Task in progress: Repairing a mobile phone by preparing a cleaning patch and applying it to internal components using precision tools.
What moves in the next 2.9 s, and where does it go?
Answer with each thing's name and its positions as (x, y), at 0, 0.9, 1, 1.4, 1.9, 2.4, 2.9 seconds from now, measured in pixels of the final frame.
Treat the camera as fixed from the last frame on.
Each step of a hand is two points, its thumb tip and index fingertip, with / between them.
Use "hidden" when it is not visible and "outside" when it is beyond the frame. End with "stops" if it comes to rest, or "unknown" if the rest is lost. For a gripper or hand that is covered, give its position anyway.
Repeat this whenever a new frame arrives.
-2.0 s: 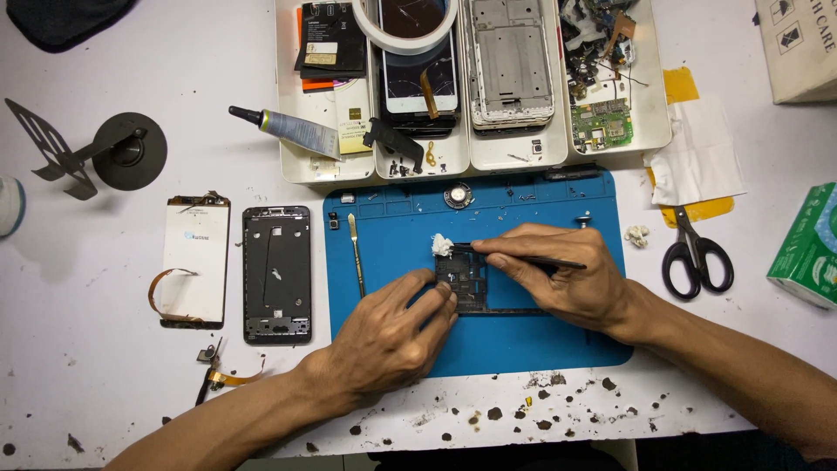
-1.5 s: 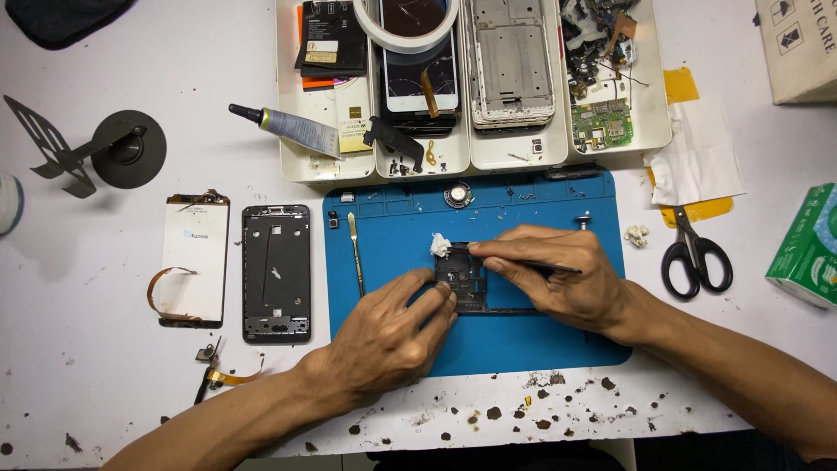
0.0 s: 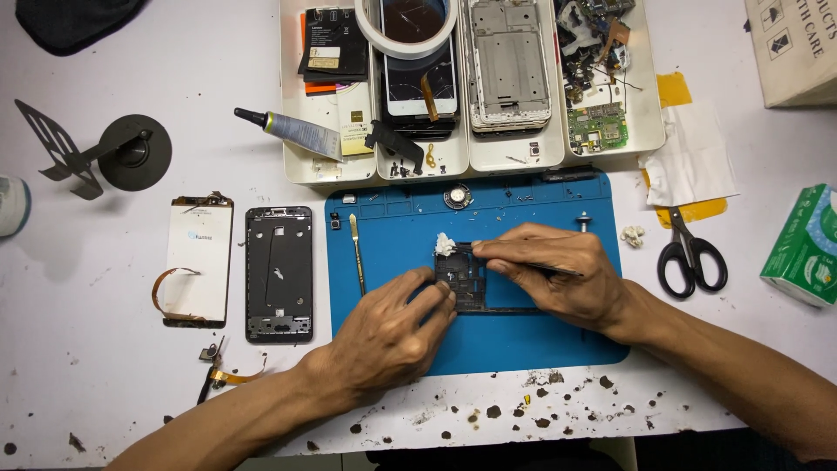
black tweezers: (515, 259) (559, 219) (560, 219) (570, 238) (566, 243) (573, 242) (584, 238)
small white tissue wad: (445, 245) (473, 244) (478, 247) (505, 268) (507, 272) (515, 272) (524, 267)
left hand: (454, 304)/(448, 298) (434, 311)/(443, 304) (418, 305)/(427, 298) (346, 244)/(352, 237) (357, 251)/(363, 244) (358, 252)/(366, 245) (377, 260)/(386, 248)
right hand: (490, 269)/(478, 249) (531, 210)/(515, 215) (530, 210)/(516, 216) (537, 231)/(528, 238) (532, 243)/(533, 245) (535, 241)/(535, 237) (547, 239)/(543, 232)

